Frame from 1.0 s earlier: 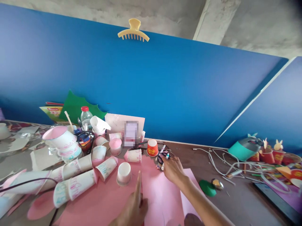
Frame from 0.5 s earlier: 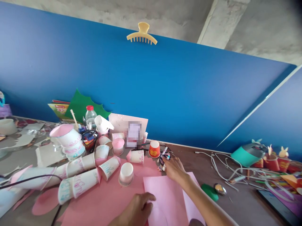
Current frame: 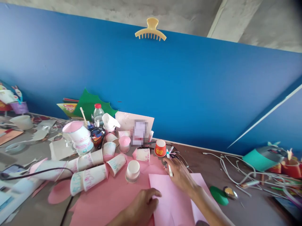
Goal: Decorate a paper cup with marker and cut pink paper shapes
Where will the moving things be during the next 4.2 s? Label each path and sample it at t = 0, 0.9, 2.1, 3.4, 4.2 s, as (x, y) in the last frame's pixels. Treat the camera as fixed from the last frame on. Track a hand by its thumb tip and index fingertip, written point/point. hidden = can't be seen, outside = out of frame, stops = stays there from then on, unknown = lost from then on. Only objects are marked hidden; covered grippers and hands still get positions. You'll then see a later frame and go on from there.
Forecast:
pink paper sheet with scalloped cut edge: (176, 200) (177, 201) (180, 204) (187, 212) (179, 211)
white marker with teal band: (169, 164) (155, 165) (155, 161) stops
left hand: (156, 200)/(163, 196) (157, 202)/(164, 200) (157, 201)/(164, 201) (151, 198)/(155, 185) outside
right hand: (169, 168)/(163, 159) (161, 164)/(153, 160) (170, 166)/(165, 163) (181, 171)/(180, 167) (144, 161)/(137, 146)

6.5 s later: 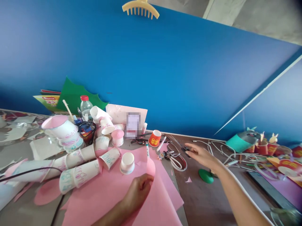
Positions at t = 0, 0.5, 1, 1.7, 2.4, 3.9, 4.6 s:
pink paper sheet with scalloped cut edge: (157, 201) (151, 224) hidden hidden (172, 180) (163, 173) (164, 170)
black-handled scissors: (186, 149) (151, 203) (183, 162) (180, 185) (182, 185) (172, 187) (174, 185)
right hand: (185, 150)/(182, 145) (152, 214)/(142, 184) (186, 165)/(179, 156) (179, 189)/(172, 180) (190, 200)/(171, 186) (173, 191)/(164, 187) (174, 186)/(164, 185)

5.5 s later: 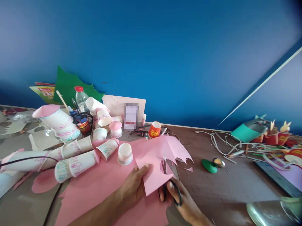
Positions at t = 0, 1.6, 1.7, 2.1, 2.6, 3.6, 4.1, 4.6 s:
black-handled scissors: (167, 179) (166, 183) (166, 184) (166, 184) (165, 183) (163, 183) stops
right hand: (168, 181)/(160, 195) (157, 191)/(153, 196) (158, 191)/(153, 190) (158, 194)/(154, 192) (159, 193)/(156, 195) (158, 196)/(155, 190) (155, 195)/(155, 194) (154, 196)/(159, 197)

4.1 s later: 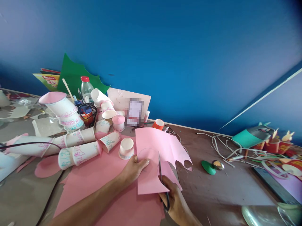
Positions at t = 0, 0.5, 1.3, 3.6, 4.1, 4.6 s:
pink paper sheet with scalloped cut edge: (159, 155) (159, 155) (160, 156) hidden hidden (162, 163)
black-handled scissors: (161, 179) (161, 179) (161, 180) (161, 181) (180, 183) (172, 186)
right hand: (155, 190)/(154, 189) (154, 190)/(158, 192) (153, 194)/(156, 188) (154, 188)/(155, 189) (184, 195)/(175, 195) (177, 195)/(169, 197)

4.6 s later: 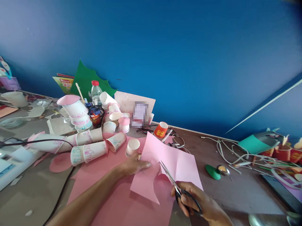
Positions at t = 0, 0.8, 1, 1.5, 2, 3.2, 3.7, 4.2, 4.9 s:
pink paper sheet with scalloped cut edge: (166, 164) (168, 163) (168, 162) (171, 165) (167, 161) (164, 157) (165, 158) (166, 157) (169, 161)
black-handled scissors: (176, 186) (170, 181) (169, 180) (168, 182) (169, 183) (171, 182) (168, 185) (169, 184) (165, 182)
left hand: (150, 164)/(147, 165) (144, 149)/(153, 158) (145, 148)/(152, 154) (162, 170)/(153, 151) (153, 154)/(148, 167) (146, 154)/(149, 157) (147, 155)/(152, 158) (148, 153)/(150, 157) (148, 152)/(153, 156)
right hand: (181, 196)/(173, 198) (173, 190)/(167, 193) (171, 187)/(166, 191) (168, 191)/(163, 192) (170, 192)/(164, 194) (173, 192)/(165, 191) (170, 194)/(163, 195) (172, 194)/(165, 196) (165, 190)/(159, 190)

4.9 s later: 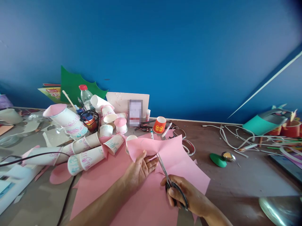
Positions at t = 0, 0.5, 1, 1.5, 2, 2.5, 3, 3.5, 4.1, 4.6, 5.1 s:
pink paper sheet with scalloped cut edge: (170, 157) (168, 154) (169, 156) (170, 157) (172, 161) (180, 169) (179, 169) (180, 168) (180, 166) (181, 166) (182, 168)
black-handled scissors: (168, 180) (168, 179) (171, 173) (169, 176) (172, 175) (171, 176) (171, 176) (170, 177) (170, 178) stops
right hand: (168, 188)/(162, 188) (166, 185)/(161, 186) (171, 176)/(164, 180) (170, 184)/(163, 185) (172, 182)/(165, 183) (171, 181)/(168, 189) (172, 177)/(164, 184) (168, 180)/(165, 185) (168, 183)/(166, 187) (167, 185)/(166, 187) (167, 186)/(167, 189)

